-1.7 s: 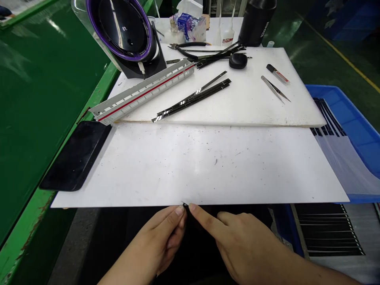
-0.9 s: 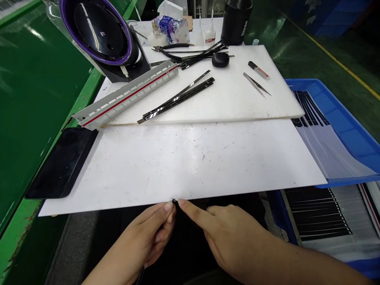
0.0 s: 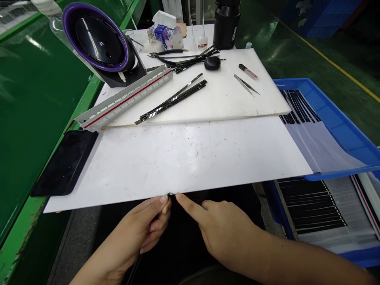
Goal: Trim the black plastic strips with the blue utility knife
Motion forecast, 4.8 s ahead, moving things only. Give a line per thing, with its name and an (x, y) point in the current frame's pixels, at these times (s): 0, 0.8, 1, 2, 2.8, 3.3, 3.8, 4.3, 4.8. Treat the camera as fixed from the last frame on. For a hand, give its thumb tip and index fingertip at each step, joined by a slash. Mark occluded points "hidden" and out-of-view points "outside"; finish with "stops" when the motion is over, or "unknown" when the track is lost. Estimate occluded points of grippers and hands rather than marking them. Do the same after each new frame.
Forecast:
blue utility knife: (198, 206) (199, 208) hidden hidden (187, 204) (190, 206) (193, 207) stops
right hand: (205, 223)/(178, 197) (204, 227)/(177, 197) (202, 224)/(177, 196) (203, 226)/(175, 196) (200, 218)/(178, 192) (198, 219)/(172, 194) (199, 224)/(171, 195) (200, 223)/(173, 195) (201, 226)/(173, 197)

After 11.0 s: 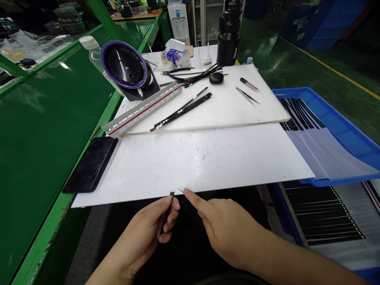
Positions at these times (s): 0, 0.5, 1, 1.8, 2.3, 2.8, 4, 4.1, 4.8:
blue utility knife: (192, 201) hidden hidden hidden hidden hidden hidden hidden (199, 206)
left hand: (173, 195)/(179, 207) (175, 194)/(175, 214) (176, 193)/(178, 209) (173, 194)/(171, 211) (175, 194)/(172, 212) (176, 196)/(172, 213) stops
right hand: (205, 215)/(185, 190) (202, 219)/(180, 192) (202, 221)/(179, 191) (202, 226)/(179, 193) (200, 218)/(179, 191) (204, 219)/(179, 191) (206, 219)/(179, 192) (206, 218)/(180, 192) (206, 225)/(182, 193)

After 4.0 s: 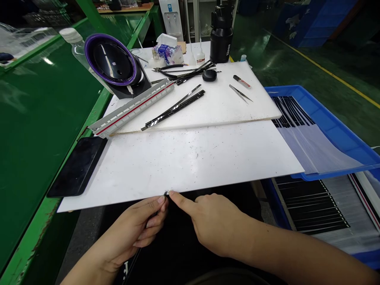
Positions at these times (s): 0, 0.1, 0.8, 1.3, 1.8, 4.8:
blue utility knife: hidden hidden (192, 205) (182, 202) hidden (230, 156)
left hand: (167, 196)/(162, 213) (167, 196)/(162, 213) (166, 198)/(162, 214) (162, 197)/(167, 205) (165, 195)/(165, 213) unknown
right hand: (199, 217)/(172, 192) (199, 217)/(173, 192) (200, 224)/(174, 193) (195, 216)/(174, 192) (191, 214)/(171, 192) (230, 162)/(225, 142)

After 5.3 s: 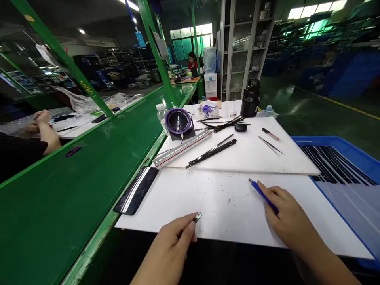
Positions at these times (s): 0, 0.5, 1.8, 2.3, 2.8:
blue utility knife: (265, 199) (269, 210) stops
black plastic strip: (195, 221) (167, 251) hidden (224, 213) (218, 209)
grey plastic rail with red stripe: (183, 148) (183, 148) (172, 167) (218, 204) (210, 203)
left hand: (197, 220)/(201, 229) (213, 229)/(222, 215) (139, 192)/(141, 195) (140, 259)/(141, 258) (146, 251)/(143, 256)
right hand: (266, 201)/(255, 183) (242, 221)/(234, 215) unknown

